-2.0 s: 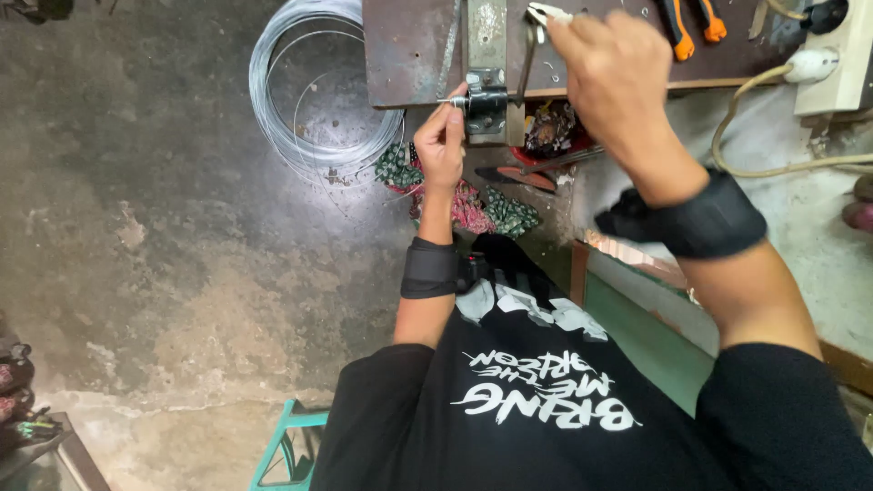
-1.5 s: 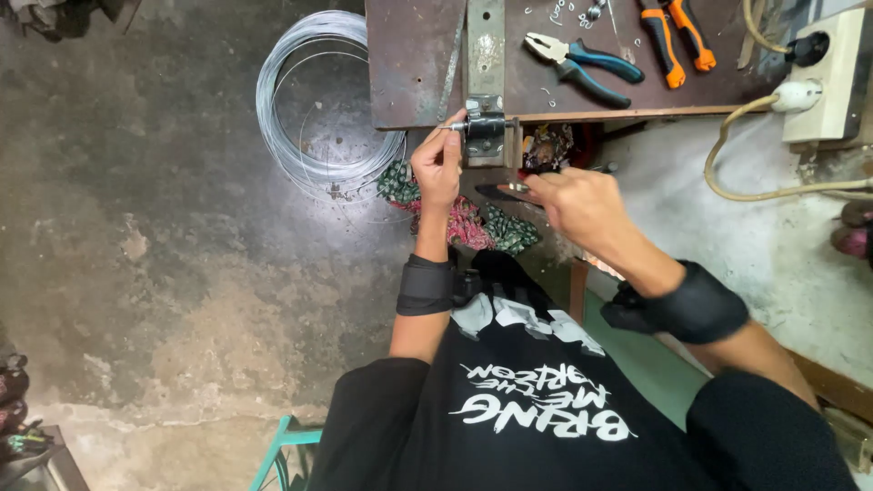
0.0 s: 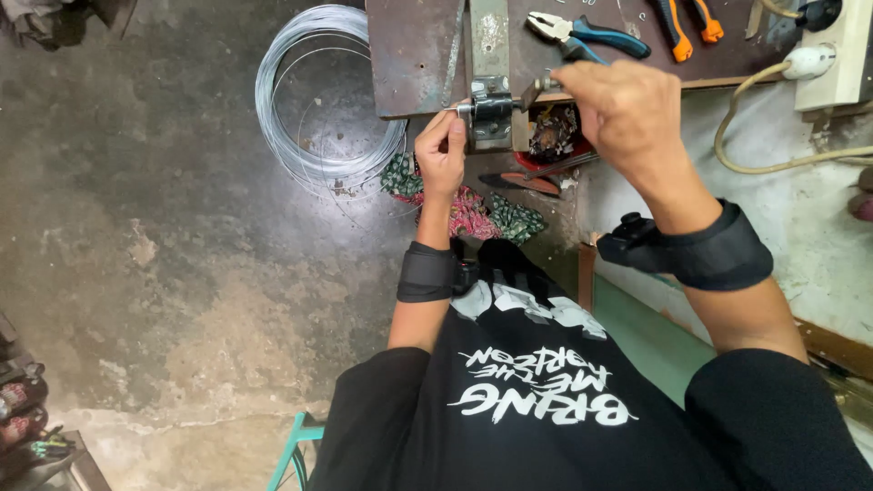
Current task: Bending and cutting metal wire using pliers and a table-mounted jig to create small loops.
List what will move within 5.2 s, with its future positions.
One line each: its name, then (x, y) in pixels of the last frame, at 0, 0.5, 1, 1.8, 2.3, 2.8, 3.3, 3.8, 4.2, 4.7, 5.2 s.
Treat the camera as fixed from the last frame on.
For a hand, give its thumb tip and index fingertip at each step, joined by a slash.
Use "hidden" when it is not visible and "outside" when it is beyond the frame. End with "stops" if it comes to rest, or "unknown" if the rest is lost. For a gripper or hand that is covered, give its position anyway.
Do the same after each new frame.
metal crank handle of the winding jig: (532, 91) (509, 124) (538, 163) (621, 284) hidden (700, 350) (686, 469) (675, 320) (640, 289) (577, 320) (577, 320)
blue-and-black-handled pliers: (573, 35) (573, 35) (573, 35) (573, 35) (573, 35) (573, 35) (573, 35) (573, 35) (573, 35) (630, 137) (619, 149)
small wound wire coil: (462, 108) (466, 113) (468, 121) hidden hidden hidden hidden hidden hidden (454, 155) (462, 137)
length of thin silver wire: hidden hidden hidden (480, 203) (465, 209) (471, 214) (475, 217) (418, 269) (440, 249) (476, 216) (444, 136)
left hand: (462, 119)/(466, 102) (465, 117)/(467, 104) (472, 128)/(461, 112) (499, 132)/(491, 129) (497, 130)/(486, 138) (500, 135)/(488, 141) (503, 136)/(489, 143) (399, 138)/(396, 148) (394, 181)/(387, 176) (435, 154)/(439, 150) (436, 140)/(445, 128)
right hand: (586, 89)/(565, 82) (560, 44)/(549, 47) (550, 92)/(541, 89) (554, 103)/(550, 79) (585, 179)/(578, 158) (571, 77)/(574, 62) (575, 199)/(569, 190) (594, 62)/(605, 61) (592, 110)/(588, 95) (614, 79)/(638, 61) (601, 78)/(624, 69)

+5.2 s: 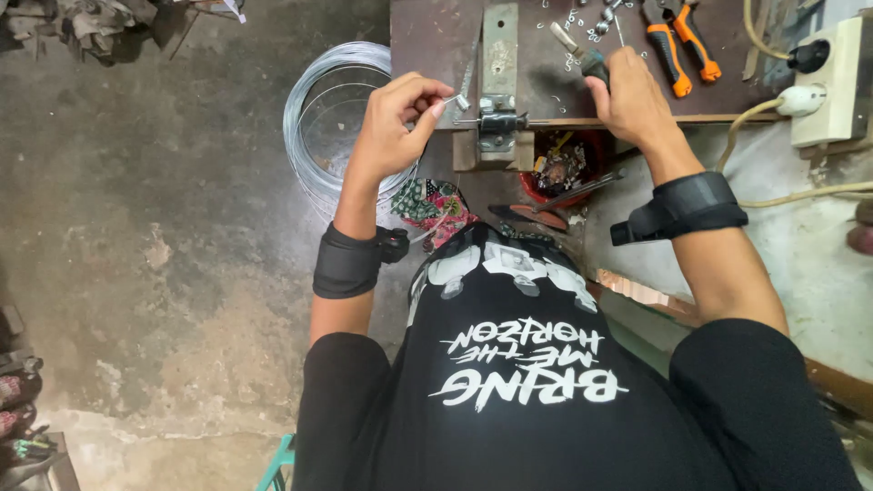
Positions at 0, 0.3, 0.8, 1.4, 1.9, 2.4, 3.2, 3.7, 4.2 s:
blue-and-black-handled pliers: (588, 60) (574, 79) (573, 92) (545, 109) (522, 117) (507, 101) (609, 55) (695, 1) (695, 7)
small wound wire coil: (461, 102) (471, 104) (500, 73) (505, 119) (505, 134) (507, 122) (553, 33) (570, 47) (568, 67)
length of thin silver wire: (445, 101) (457, 136) (476, 192) (482, 197) (488, 202) (485, 192) (494, 179) (525, 173) hidden
left hand: (438, 105)/(446, 93) (447, 99)/(459, 90) (468, 75)/(468, 62) (476, 114)/(486, 80) (482, 121)/(494, 96) (481, 122)/(496, 92) (541, 40)/(546, 48) (544, 57)/(561, 23) (543, 76)/(562, 43)
right hand: (594, 84)/(614, 76) (566, 114)/(596, 97) (531, 130)/(548, 109) (520, 132)/(537, 124) (522, 126)/(534, 128) (510, 124)/(525, 127) (540, 99)/(563, 58) (571, 87)/(594, 34) (567, 95)/(582, 38)

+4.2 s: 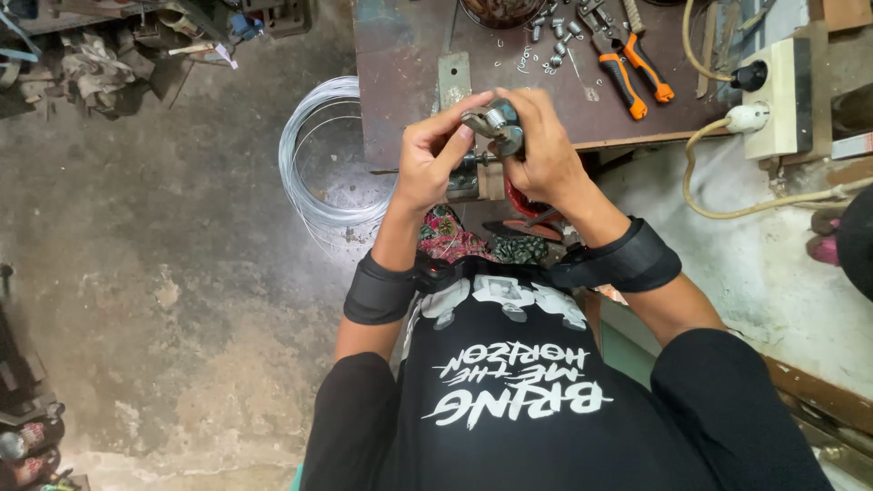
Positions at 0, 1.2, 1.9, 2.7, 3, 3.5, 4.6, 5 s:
blue-and-black-handled pliers: (501, 128) (504, 145) (517, 124) (518, 127) (521, 110) (505, 98) (531, 75) (526, 78)
small wound wire coil: (494, 119) (504, 133) (519, 106) (514, 105) (516, 87) hidden hidden hidden
left hand: (471, 129)/(484, 98) (475, 148)/(488, 113) (512, 101)/(507, 92) (498, 99)/(505, 93) (529, 87)/(512, 84) (510, 63)/(491, 67) (474, 88)/(472, 92) (472, 92)/(465, 96)
right hand: (501, 141)/(501, 93) (493, 152)/(498, 136) (512, 136)/(535, 134) (502, 149)/(525, 112) (508, 131)/(512, 106) (526, 122)/(534, 88) (518, 97)/(555, 63) (519, 98)/(556, 63)

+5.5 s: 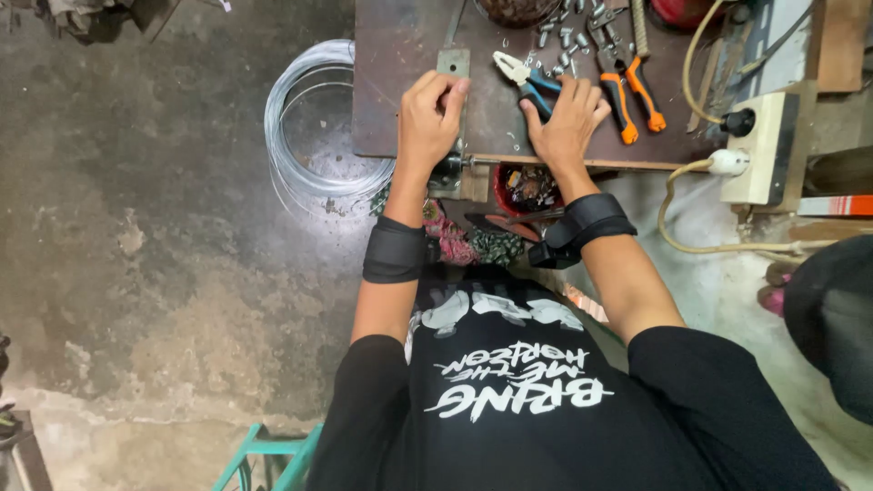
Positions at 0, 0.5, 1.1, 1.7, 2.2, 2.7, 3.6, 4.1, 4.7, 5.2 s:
small wound wire coil: hidden hidden (465, 93) (477, 95) (473, 84) (571, 53) (516, 116) (513, 116) (508, 108) (495, 110)
length of thin silver wire: hidden hidden hidden hidden hidden (458, 111) (285, 62) (307, 15) (434, 29) (434, 29)
left hand: (464, 80)/(459, 86) (456, 77)/(457, 78) (469, 98)/(469, 79) (460, 99)/(460, 65) (452, 108)/(451, 59) (374, 98)/(374, 95) (288, 56)/(284, 50) (365, 35)/(360, 27) (481, 119)/(484, 94) (491, 114)/(502, 95)
right hand: (522, 103)/(561, 76) (520, 100)/(556, 76) (508, 111)/(521, 90) (484, 88)/(481, 90) (471, 86)/(480, 74) (571, 49)/(585, 48) (511, 119)/(517, 113) (507, 118)/(514, 114) (509, 113)/(510, 102) (503, 116)/(504, 98)

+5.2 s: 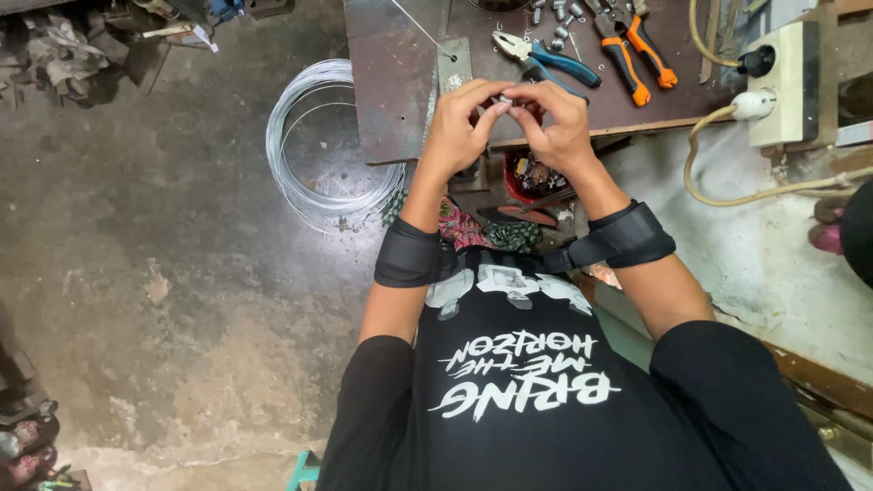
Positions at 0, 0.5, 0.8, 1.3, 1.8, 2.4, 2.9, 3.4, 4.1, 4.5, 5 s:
blue-and-black-handled pliers: (533, 59) (536, 59) (531, 65) (542, 100) (540, 108) (542, 113) (543, 118) (544, 113) (545, 110) (549, 112) (546, 120)
small wound wire coil: (505, 101) (491, 94) (491, 104) (486, 99) (485, 99) (489, 102) (494, 106) (493, 102) (494, 108) (498, 114) (499, 119)
left hand: (502, 106)/(509, 84) (485, 103)/(488, 89) (486, 108)/(482, 105) (483, 107)/(481, 90) (480, 105)/(473, 74) (484, 107)/(477, 75) (489, 113)/(483, 82) (484, 105)/(484, 81) (486, 111)/(483, 81) (491, 119)/(487, 85) (492, 125)/(488, 86)
right hand: (514, 106)/(512, 88) (530, 100)/(553, 74) (529, 87)/(550, 69) (536, 127)/(558, 114) (552, 135)/(563, 123) (550, 140)/(560, 124) (550, 144)/(565, 132) (551, 141)/(557, 116) (559, 138)/(555, 104) (561, 143)/(555, 108) (550, 151)/(563, 126)

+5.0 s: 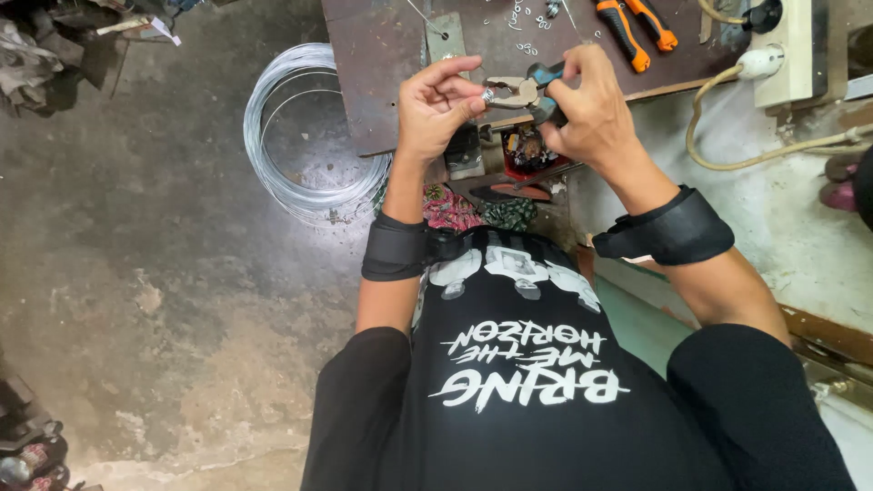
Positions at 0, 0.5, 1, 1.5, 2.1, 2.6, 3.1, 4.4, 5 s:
blue-and-black-handled pliers: (539, 93) (540, 98) (540, 95) (541, 98) (542, 103) (541, 99) (540, 97) (520, 80) (520, 81)
small wound wire coil: (488, 95) (491, 97) (491, 96) (493, 102) (496, 101) (495, 101) (493, 94) (481, 82) (479, 78)
left hand: (481, 102)/(474, 60) (486, 104)/(478, 58) (485, 104)/(476, 55) (486, 108)/(481, 60) (491, 108)/(485, 60) (489, 104)/(485, 58) (485, 98)/(484, 64) (474, 76)/(465, 43) (471, 76)/(469, 50)
right hand: (545, 125)/(557, 97) (556, 128)/(557, 98) (555, 116)/(555, 92) (561, 116)/(556, 91) (554, 126)/(557, 99) (555, 116)/(553, 91) (552, 121)/(553, 97) (555, 101)/(558, 81) (557, 103)/(561, 78)

